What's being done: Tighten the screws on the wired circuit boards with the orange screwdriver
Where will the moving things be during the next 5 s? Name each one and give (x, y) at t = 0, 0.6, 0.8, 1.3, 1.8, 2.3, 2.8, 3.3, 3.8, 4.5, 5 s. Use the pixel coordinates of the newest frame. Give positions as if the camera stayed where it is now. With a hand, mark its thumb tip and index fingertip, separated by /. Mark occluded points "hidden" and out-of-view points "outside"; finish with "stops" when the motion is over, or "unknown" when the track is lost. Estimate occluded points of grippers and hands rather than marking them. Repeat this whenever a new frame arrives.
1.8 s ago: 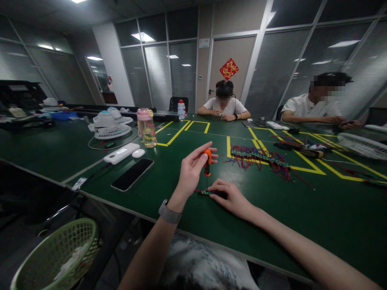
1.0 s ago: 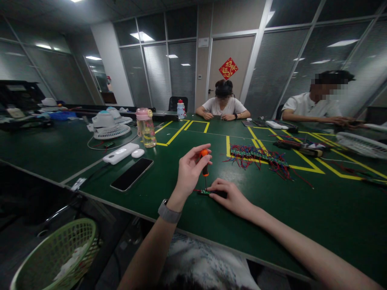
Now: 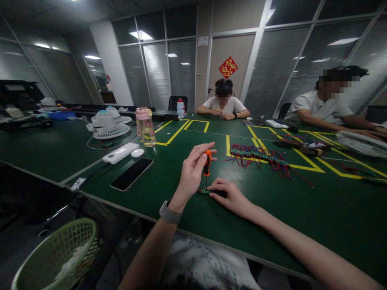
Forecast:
orange and black screwdriver: (207, 164) (207, 166) (208, 164) (209, 166) (213, 169) (208, 163) (208, 164) (205, 165) (209, 165) stops
left hand: (206, 154)/(214, 145) (215, 160)/(216, 150) (209, 156)/(215, 145) (217, 161)/(217, 149) (221, 159)/(227, 157) (207, 153)/(213, 143) (213, 156)/(213, 147) (211, 155)/(212, 151) (212, 155)/(216, 148) (211, 156)/(214, 150) (205, 152)/(214, 148)

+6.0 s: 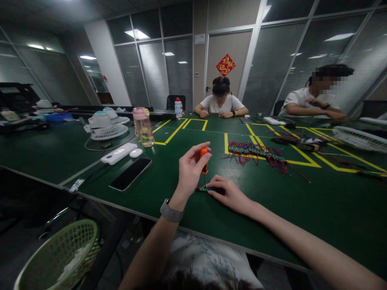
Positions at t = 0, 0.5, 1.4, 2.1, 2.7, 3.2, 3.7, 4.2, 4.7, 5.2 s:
left hand: (210, 155)/(208, 144) (206, 153)/(209, 145) (202, 152)/(210, 141) (212, 157)/(212, 145) (201, 151)/(208, 139) (203, 151)/(207, 140) (210, 156)/(210, 145) (207, 153)/(208, 144) (202, 152)/(208, 140) (204, 152)/(204, 139)

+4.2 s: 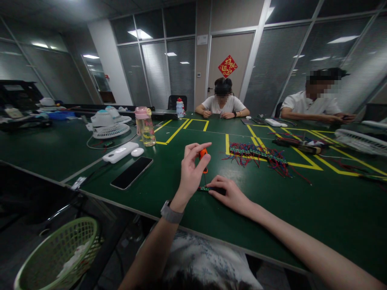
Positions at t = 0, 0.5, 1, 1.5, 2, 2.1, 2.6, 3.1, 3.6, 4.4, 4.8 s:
orange and black screwdriver: (204, 162) (205, 161) (204, 161) (204, 162) (204, 162) (205, 161) (204, 161) (203, 161) (184, 155) (188, 185) (182, 175)
left hand: (208, 154)/(210, 144) (203, 152)/(209, 140) (205, 152)/(205, 140) (212, 157)/(209, 145) (213, 157)/(210, 145) (205, 153)/(210, 142) (204, 153)/(210, 143) (202, 152)/(205, 141) (187, 147)/(194, 139) (201, 191)/(202, 188) (195, 172)/(202, 166)
right hand: (210, 191)/(204, 189) (210, 191)/(205, 189) (209, 191)/(204, 188) (210, 191)/(204, 188) (209, 191)/(204, 188) (209, 191)/(204, 189) (211, 192)/(208, 186) (212, 193)/(204, 191) (212, 191)/(205, 189) (213, 188)/(209, 191) (211, 182)/(211, 184)

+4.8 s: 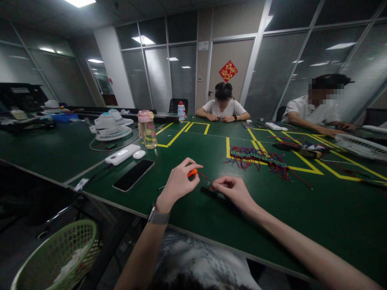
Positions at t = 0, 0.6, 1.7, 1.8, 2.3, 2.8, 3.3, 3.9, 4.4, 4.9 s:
small wired circuit board: (211, 186) (244, 190) (280, 197) (280, 197) (313, 166) (289, 167) (284, 167) stops
small wired circuit board: (232, 152) (232, 152) (232, 152) (232, 152) (232, 152) (232, 152) (232, 152) (229, 151) (220, 156) (198, 176)
left hand: (196, 175)/(203, 169) (195, 171)/(200, 169) (197, 173)/(202, 170) (197, 173)/(202, 170) (197, 173)/(202, 171) (197, 174)/(202, 172) (197, 174)/(203, 172) (198, 174)/(203, 172) (198, 175)/(204, 172) (193, 159)/(198, 157)
right hand: (212, 185)/(212, 187) (247, 190)/(248, 194) (283, 201)/(280, 200) (285, 204)/(279, 202) (311, 167)/(312, 167) (291, 165)/(287, 168) (298, 158)/(289, 160) (229, 153)/(229, 151) (218, 153)/(221, 156) (205, 180)/(199, 180)

